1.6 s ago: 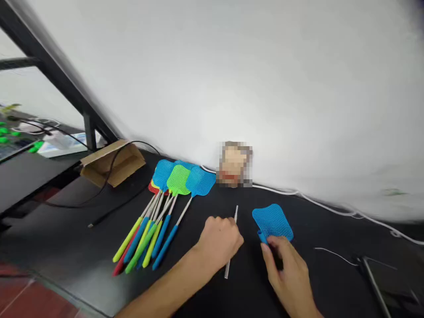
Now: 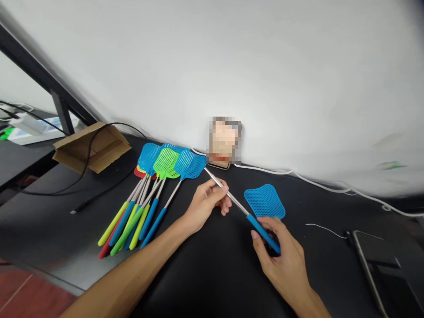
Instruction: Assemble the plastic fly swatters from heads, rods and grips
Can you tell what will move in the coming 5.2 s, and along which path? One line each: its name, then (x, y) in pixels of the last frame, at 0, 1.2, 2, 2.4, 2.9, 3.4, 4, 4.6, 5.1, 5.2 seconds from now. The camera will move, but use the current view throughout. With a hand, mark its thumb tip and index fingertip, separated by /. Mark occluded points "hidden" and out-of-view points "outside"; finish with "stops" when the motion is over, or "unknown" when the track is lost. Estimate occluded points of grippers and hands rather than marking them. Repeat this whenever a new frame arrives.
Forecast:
telescopic metal rod: (227, 192) (228, 192) (228, 195) (231, 197) (253, 238) (292, 240) (281, 238) (252, 239) (246, 215) (248, 216)
blue handle grip: (264, 233) (265, 223) (260, 226) (252, 242) (211, 260) (206, 260) (203, 262) (206, 262) (218, 252) (219, 252)
left hand: (230, 186)/(227, 190) (229, 185)/(228, 190) (236, 193)/(231, 197) (238, 195)/(235, 203) (263, 236)/(256, 253) (269, 249)/(253, 263) (267, 243)/(253, 260) (263, 234)/(251, 251) (250, 207)/(253, 225) (252, 210)/(254, 226)
right hand: (255, 232)/(257, 222) (263, 228)/(264, 222) (259, 231)/(257, 224) (251, 240)/(248, 243) (267, 231)/(261, 232) (363, 219)/(360, 227) (328, 222)/(327, 236) (264, 232)/(258, 234) (258, 210)/(284, 192) (254, 210)/(278, 191)

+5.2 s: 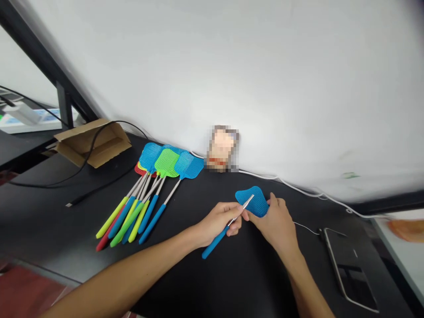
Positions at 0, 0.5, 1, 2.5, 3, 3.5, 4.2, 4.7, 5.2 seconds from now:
blue swatter head: (254, 201) (294, 189) (285, 191) (278, 198) (279, 205) (273, 194) (266, 185) (278, 204) (287, 200)
telescopic metal rod: (241, 211) (244, 217) (245, 222) (241, 224) (242, 230) (241, 223) (260, 236) (290, 242) (296, 235)
blue handle grip: (215, 242) (214, 246) (212, 247) (206, 253) (204, 259) (206, 260) (258, 271) (304, 278) (306, 279)
blue swatter head: (189, 165) (189, 165) (189, 165) (189, 165) (189, 165) (189, 165) (189, 165) (189, 165) (160, 150)
telescopic metal rod: (172, 192) (172, 192) (172, 192) (172, 192) (172, 192) (172, 192) (172, 192) (167, 193) (161, 194)
blue handle grip: (152, 223) (152, 223) (152, 223) (152, 223) (152, 223) (152, 223) (152, 223) (157, 231) (161, 239)
left hand: (245, 205)/(246, 221) (250, 213)/(255, 216) (252, 220)/(258, 214) (250, 220)/(257, 225) (252, 227)/(256, 232) (252, 220)/(253, 226) (257, 236)/(258, 239) (180, 192)/(173, 190) (165, 192)/(163, 203)
right hand: (245, 209)/(266, 194) (292, 197)/(287, 212) (277, 203)/(274, 214) (264, 209)/(262, 225) (262, 215)/(261, 235) (262, 211)/(258, 229) (249, 264)/(247, 252) (296, 268)/(298, 257) (262, 254)/(257, 245)

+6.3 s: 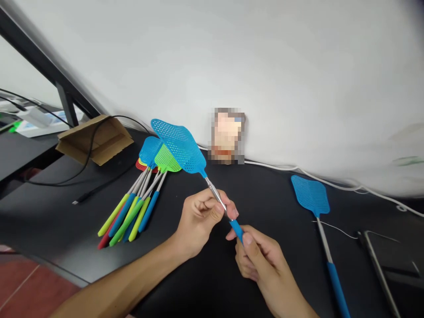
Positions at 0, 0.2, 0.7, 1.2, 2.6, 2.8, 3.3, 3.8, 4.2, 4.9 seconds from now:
blue swatter head: (180, 147) (176, 147) (122, 108) (180, 126) (306, 199) (347, 188) (249, 213) stops
telescopic metal rod: (218, 199) (217, 199) (166, 166) (190, 200) (223, 274) (220, 251) (211, 225) (218, 219) (216, 211) (215, 189)
blue handle grip: (242, 238) (243, 239) (257, 230) (260, 222) (277, 201) (277, 201) (277, 201) (278, 214) (280, 216) (253, 237)
left hand: (226, 205)/(229, 206) (225, 201)/(229, 202) (160, 154)/(159, 151) (194, 170)/(193, 175) (257, 247)/(258, 267) (241, 215)/(247, 227) (224, 200)/(223, 183) (224, 205)/(210, 215) (220, 198)/(212, 211) (216, 184)/(214, 188)
right hand: (244, 234)/(229, 244) (245, 240)/(229, 238) (250, 230)/(248, 222) (255, 216)/(255, 208) (303, 213)/(292, 223) (334, 200)/(333, 218) (283, 204)/(294, 200) (279, 208)/(286, 214) (280, 209)/(283, 208) (260, 228)/(260, 225)

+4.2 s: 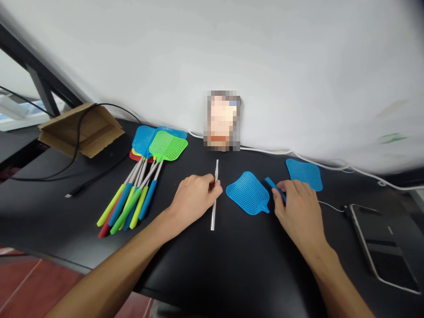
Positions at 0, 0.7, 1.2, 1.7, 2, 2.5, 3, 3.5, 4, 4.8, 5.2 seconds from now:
blue swatter head: (248, 193) (248, 193) (248, 193) (248, 193) (248, 193) (248, 193) (254, 192) (277, 182) (258, 184) (245, 191) (245, 191)
telescopic metal rod: (215, 194) (214, 172) (217, 177) (222, 180) (223, 186) (230, 177) (236, 185) (238, 205) (239, 206) (239, 220) (286, 211)
blue handle grip: (277, 190) (254, 202) (253, 202) (253, 203) (254, 213) (219, 231) (203, 229) (196, 242) (190, 245) (197, 249) (188, 250)
left hand: (217, 182)/(210, 195) (214, 167)/(212, 172) (224, 176)/(224, 180) (221, 169)/(221, 179) (225, 178)/(225, 186) (233, 187)/(235, 203) (236, 193)/(238, 193) (244, 204)/(250, 211) (245, 204)/(253, 203) (250, 213)/(250, 236) (257, 223)/(259, 242)
right hand: (275, 190)/(277, 189) (258, 207)/(257, 203) (259, 206)/(257, 200) (259, 209)/(257, 202) (256, 216)/(256, 213) (246, 220)/(241, 219) (245, 205)/(274, 177) (286, 187)/(290, 200) (261, 197)/(269, 206) (255, 205)/(251, 212) (346, 178)/(340, 187)

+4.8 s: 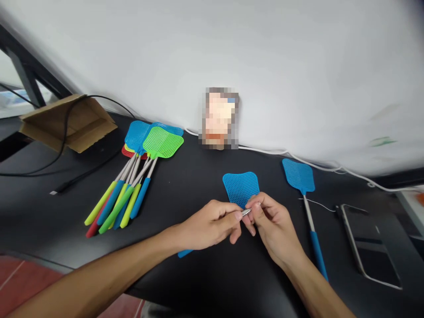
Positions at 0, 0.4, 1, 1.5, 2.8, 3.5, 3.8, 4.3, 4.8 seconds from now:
blue swatter head: (241, 189) (241, 189) (241, 189) (241, 189) (269, 181) (278, 170) (279, 171) (280, 173) (270, 173)
telescopic metal rod: (235, 219) (282, 211) (239, 218) (293, 212) (228, 196) (239, 203) (238, 204) (239, 206) (233, 205)
blue handle grip: (189, 251) (189, 252) (192, 250) (185, 252) (197, 241) (194, 239) stops
left hand: (245, 212)/(244, 236) (252, 223)/(254, 241) (248, 211)/(245, 229) (254, 228)/(250, 247) (237, 191)/(245, 190) (243, 202)/(256, 195) (243, 202)/(256, 195) (244, 203)/(256, 197) (242, 198)/(253, 205)
right hand: (251, 205)/(247, 212) (340, 179)/(334, 188) (254, 200)/(248, 207) (350, 180)/(359, 191) (272, 184)/(276, 197) (267, 186)/(265, 190) (267, 187)/(265, 192) (267, 189)/(266, 198) (284, 189)/(257, 200)

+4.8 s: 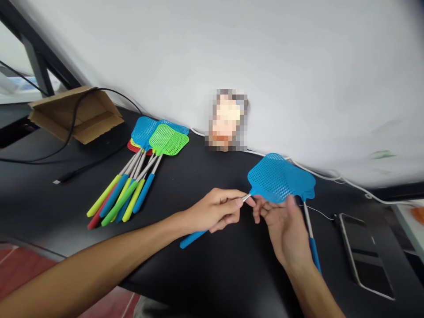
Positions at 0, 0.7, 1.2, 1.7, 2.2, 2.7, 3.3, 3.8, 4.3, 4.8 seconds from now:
blue swatter head: (274, 178) (284, 188) (276, 179) (272, 159) (295, 181) stops
telescopic metal rod: (235, 206) (233, 223) (236, 219) (279, 218) (306, 219) stops
blue handle grip: (195, 237) (188, 249) (196, 258) (282, 263) (312, 251) (315, 261) stops
green swatter head: (169, 140) (169, 140) (169, 140) (169, 140) (169, 140) (160, 85) (203, 135) (207, 133) (147, 87) (244, 140)
telescopic metal rod: (146, 168) (146, 168) (146, 168) (146, 168) (146, 168) (147, 150) (231, 175) (229, 177) (187, 145) (212, 208)
green handle grip: (120, 202) (120, 202) (120, 202) (120, 202) (124, 207) (130, 214) (258, 209) (247, 211) (258, 201) (259, 198)
left hand: (246, 200)/(255, 208) (247, 214)/(260, 224) (249, 212)/(255, 220) (251, 221)/(255, 222) (145, 183)/(141, 177) (147, 167)/(152, 178) (243, 179)/(247, 184) (241, 182)/(241, 190) (187, 130)/(189, 133) (229, 173)/(239, 184)
right hand: (287, 194)/(260, 203) (278, 200)/(280, 202) (263, 206)/(254, 211) (272, 256)/(269, 240) (318, 247)/(321, 237) (264, 230)/(257, 218) (256, 196)/(245, 207) (247, 202)/(238, 216) (252, 200)/(249, 195) (264, 193)/(257, 187)

